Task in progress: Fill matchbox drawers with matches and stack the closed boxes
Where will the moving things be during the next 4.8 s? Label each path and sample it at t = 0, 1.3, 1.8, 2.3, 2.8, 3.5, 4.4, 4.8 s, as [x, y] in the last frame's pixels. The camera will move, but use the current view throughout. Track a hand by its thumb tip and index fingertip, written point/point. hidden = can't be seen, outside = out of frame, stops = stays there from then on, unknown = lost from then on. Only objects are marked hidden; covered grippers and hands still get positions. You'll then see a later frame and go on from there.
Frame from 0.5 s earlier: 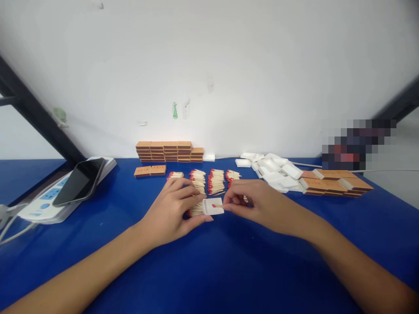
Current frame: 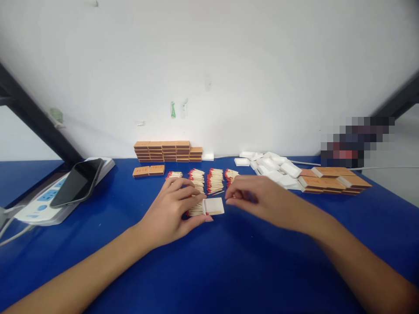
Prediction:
red-tipped match: hidden [231, 203] [214, 211] hidden hidden hidden hidden hidden
right hand: [231, 199]/[233, 204] [239, 203]/[243, 208] [223, 207]/[223, 212] [251, 198]/[249, 202] [251, 201]/[249, 204] [249, 199]/[244, 204] [245, 199]/[242, 202] [247, 199]/[245, 204]

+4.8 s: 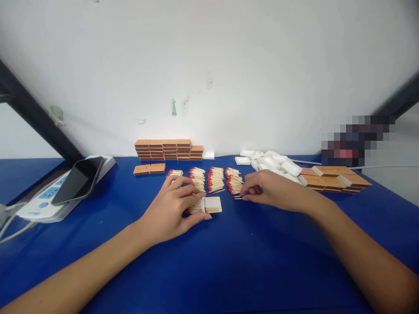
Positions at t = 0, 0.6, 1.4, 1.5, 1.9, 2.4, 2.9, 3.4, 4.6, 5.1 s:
white matchbox drawer: [212, 205] [213, 203] [203, 187] [201, 184] [201, 184] [203, 185] [202, 185] [204, 188] [210, 195] [203, 185]
red-tipped match: [239, 199] [219, 201] hidden hidden hidden hidden hidden hidden hidden hidden
left hand: [210, 216]/[209, 197] [212, 216]/[209, 197] [202, 197]/[196, 185] [201, 194]/[194, 183] [201, 193]/[193, 183] [202, 194]/[195, 184] [202, 195]/[196, 183] [203, 197]/[197, 186] [208, 203]/[203, 190] [202, 195]/[195, 184]
right hand: [247, 197]/[245, 202] [228, 200]/[230, 206] [227, 189]/[224, 193] [226, 190]/[222, 194] [225, 193]/[227, 198] [223, 186]/[223, 189] [228, 192]/[229, 198] [226, 194]/[228, 200] [220, 187]/[219, 192] [222, 189]/[222, 191]

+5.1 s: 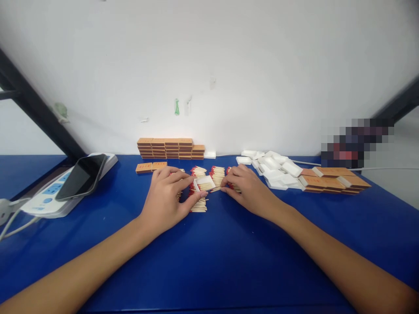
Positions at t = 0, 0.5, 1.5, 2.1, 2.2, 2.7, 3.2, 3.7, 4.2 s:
white matchbox drawer: [205, 183] [204, 183] [203, 184] [214, 195] [212, 194] [212, 194] [214, 198] [209, 187] [205, 183]
red-tipped match: [216, 189] [216, 199] [217, 202] [214, 194] hidden hidden hidden hidden hidden
left hand: [205, 192]/[198, 182] [204, 192]/[197, 182] [203, 192]/[197, 182] [212, 205]/[208, 191] [211, 204]/[206, 189] [212, 204]/[207, 190] [214, 208]/[210, 193] [208, 196]/[202, 185] [205, 191]/[198, 184]
right hand: [223, 187]/[224, 190] [224, 190]/[226, 194] [222, 199]/[224, 203] [218, 189]/[220, 193] [220, 188]/[221, 191] [220, 192]/[220, 197] [217, 195]/[221, 200] [225, 186]/[224, 190] [224, 191]/[224, 194]

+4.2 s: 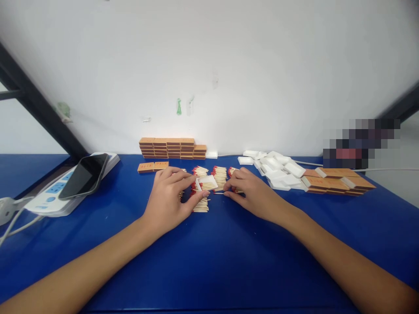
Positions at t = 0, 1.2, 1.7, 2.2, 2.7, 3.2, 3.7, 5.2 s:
white matchbox drawer: [207, 183] [212, 190] [206, 182] [206, 184] [215, 194] [205, 181] stops
left hand: [208, 191]/[200, 184] [211, 198]/[205, 187] [206, 190]/[199, 184] [206, 192]/[199, 186] [214, 203]/[208, 189] [205, 189]/[198, 183] stops

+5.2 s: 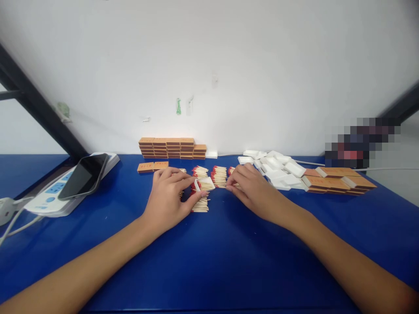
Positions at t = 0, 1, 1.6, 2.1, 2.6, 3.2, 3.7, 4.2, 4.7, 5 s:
white matchbox drawer: [205, 184] [214, 193] [216, 196] [217, 198] [219, 199] [220, 200] [219, 200] [215, 193] [207, 181] [206, 181]
red-tipped match: [222, 187] [214, 191] hidden hidden hidden hidden hidden hidden hidden hidden
left hand: [206, 192]/[198, 185] [214, 203]/[208, 188] [216, 208]/[212, 191] [217, 210]/[213, 192] [218, 211]/[214, 192] [218, 211]/[215, 196] [218, 211]/[214, 194] [214, 202]/[208, 189] [206, 189]/[199, 181] [207, 190]/[199, 181]
right hand: [229, 185]/[230, 190] [221, 189]/[220, 191] [222, 193]/[220, 197] [219, 197]/[219, 199] [220, 193]/[222, 195] [222, 193]/[225, 196] [222, 197]/[219, 200] [228, 184]/[223, 187] [227, 189]/[224, 190] [227, 191]/[229, 195]

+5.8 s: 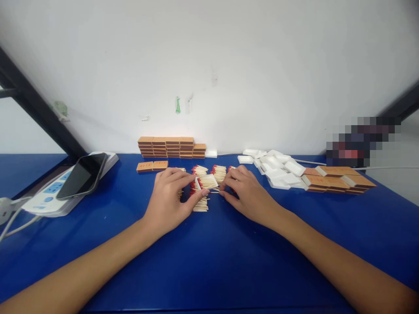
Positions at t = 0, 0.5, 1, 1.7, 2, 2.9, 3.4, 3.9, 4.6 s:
white matchbox drawer: [207, 181] [206, 182] [207, 185] [211, 189] [213, 190] [212, 188] [208, 183] [210, 188] [206, 180]
left hand: [207, 190]/[200, 181] [207, 190]/[200, 181] [207, 193]/[200, 186] [210, 198]/[204, 186] [211, 199]/[205, 187] [211, 198]/[205, 186] [207, 191]/[201, 183] [209, 196]/[203, 186] [205, 189]/[199, 181]
right hand: [224, 190]/[222, 193] [223, 190]/[225, 194] [233, 174]/[233, 178] [224, 182]/[226, 184] [222, 185]/[225, 188] [225, 183]/[224, 187] [221, 189]/[223, 191] [228, 178]/[228, 183] [227, 184]/[224, 186]

